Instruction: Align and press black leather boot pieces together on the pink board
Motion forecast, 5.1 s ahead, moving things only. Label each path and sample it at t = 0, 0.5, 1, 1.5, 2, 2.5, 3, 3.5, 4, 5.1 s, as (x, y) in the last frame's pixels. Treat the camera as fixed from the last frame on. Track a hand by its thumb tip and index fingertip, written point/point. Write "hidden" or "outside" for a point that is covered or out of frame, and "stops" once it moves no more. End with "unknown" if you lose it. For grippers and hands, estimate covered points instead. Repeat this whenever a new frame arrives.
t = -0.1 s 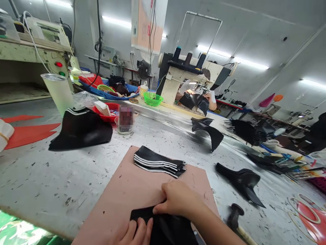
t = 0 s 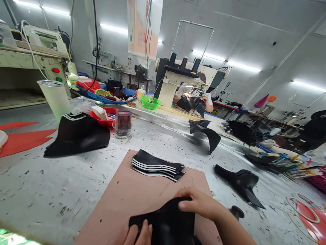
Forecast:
curved black leather vamp: (168, 218) (167, 217) (171, 216) (171, 212) (172, 212) (168, 228) (177, 203) (177, 203) (177, 203) (164, 216)
black leather strip with white tape: (156, 163) (156, 163) (156, 163) (156, 163) (156, 163) (156, 161) (152, 164) (159, 186) (160, 189) (155, 192)
right hand: (174, 209)/(173, 209) (184, 231)/(176, 193) (185, 225)/(179, 193) (198, 228)/(192, 212) (200, 243)/(190, 233) (156, 179)/(151, 175) (150, 166)/(144, 163) (134, 205)/(135, 212) (142, 207)/(137, 212) unknown

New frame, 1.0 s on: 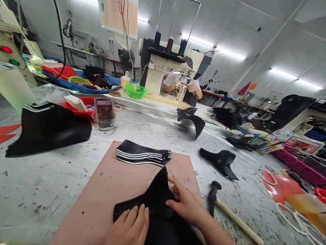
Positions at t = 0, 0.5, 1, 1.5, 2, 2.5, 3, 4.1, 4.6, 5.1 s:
large black leather shaft panel: (166, 231) (176, 234) (172, 240) (152, 233) hidden hidden hidden hidden outside (131, 241)
curved black leather vamp: (154, 199) (155, 194) (156, 195) (148, 210) (157, 187) (157, 187) (157, 187) (146, 199) (141, 205) (138, 208)
black leather strip with white tape: (142, 150) (142, 150) (142, 150) (140, 150) (136, 154) (143, 173) (145, 176) (141, 179) (141, 188) (139, 191)
left hand: outside/(152, 210) (160, 240)/(163, 210) outside/(169, 210) (121, 231)/(128, 213) (99, 169)/(104, 162) (119, 191)/(116, 191) (124, 191)/(118, 192) (116, 192)/(114, 192) (109, 208)/(112, 210) unknown
right hand: (168, 203)/(163, 178) (180, 204)/(175, 191) (180, 216)/(172, 209) (137, 167)/(133, 164) (132, 155)/(124, 153) (116, 195)/(116, 201) (126, 195)/(120, 200) unknown

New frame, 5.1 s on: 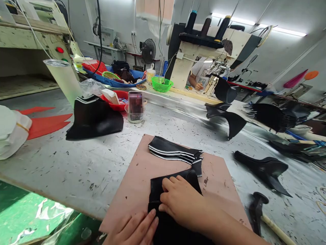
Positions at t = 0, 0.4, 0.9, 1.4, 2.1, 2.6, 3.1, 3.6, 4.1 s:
large black leather shaft panel: (172, 231) (172, 232) (183, 224) (191, 227) (194, 206) (198, 205) (196, 197) (198, 206) (195, 171)
curved black leather vamp: (176, 201) (175, 200) (177, 202) (181, 204) (191, 190) (191, 187) (193, 182) (192, 183) hidden
black leather strip with white tape: (171, 183) (170, 183) (170, 183) (170, 184) (174, 177) (175, 175) (176, 173) (177, 173) hidden
right hand: (158, 207)/(165, 206) (158, 206)/(164, 206) (177, 196)/(180, 197) (174, 192)/(179, 187) (196, 185)/(199, 185) (195, 181)/(196, 179) (201, 173)/(199, 176) (201, 171)/(209, 165) (227, 180)/(232, 185)

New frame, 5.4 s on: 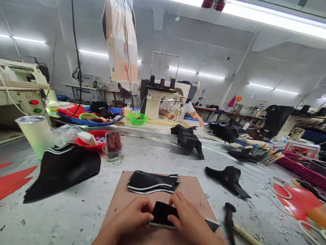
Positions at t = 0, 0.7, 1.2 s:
black leather strip with white tape: (176, 216) (182, 220) (184, 225)
left hand: (159, 218)/(153, 217) (157, 224)/(158, 217) (155, 225)/(158, 217)
right hand: (175, 217)/(169, 210) (161, 231)/(153, 231) (161, 233)/(153, 232)

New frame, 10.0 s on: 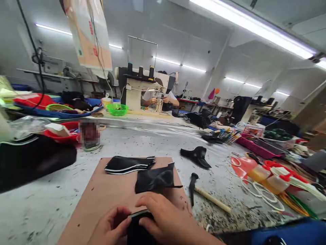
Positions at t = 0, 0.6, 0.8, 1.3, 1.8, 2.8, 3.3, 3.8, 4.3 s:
black leather strip with white tape: (155, 175) (155, 175) (155, 175) (155, 175) (155, 175) (142, 194) (143, 194) (146, 193) (146, 192)
curved black leather vamp: (159, 183) (159, 183) (159, 183) (159, 183) (159, 183) (146, 206) (149, 207) (153, 209) (156, 206)
large black leather shaft panel: (143, 229) (151, 244) (150, 243) (153, 237) (150, 236) (143, 244) (151, 240) (157, 241) (164, 241)
right hand: (147, 218)/(141, 208) (135, 225)/(130, 231) (133, 227)/(129, 233) (180, 205)/(179, 215) (168, 209)/(160, 205) (137, 219)/(126, 215) (163, 197)/(166, 197) (163, 201)/(163, 195) (164, 201)/(163, 196)

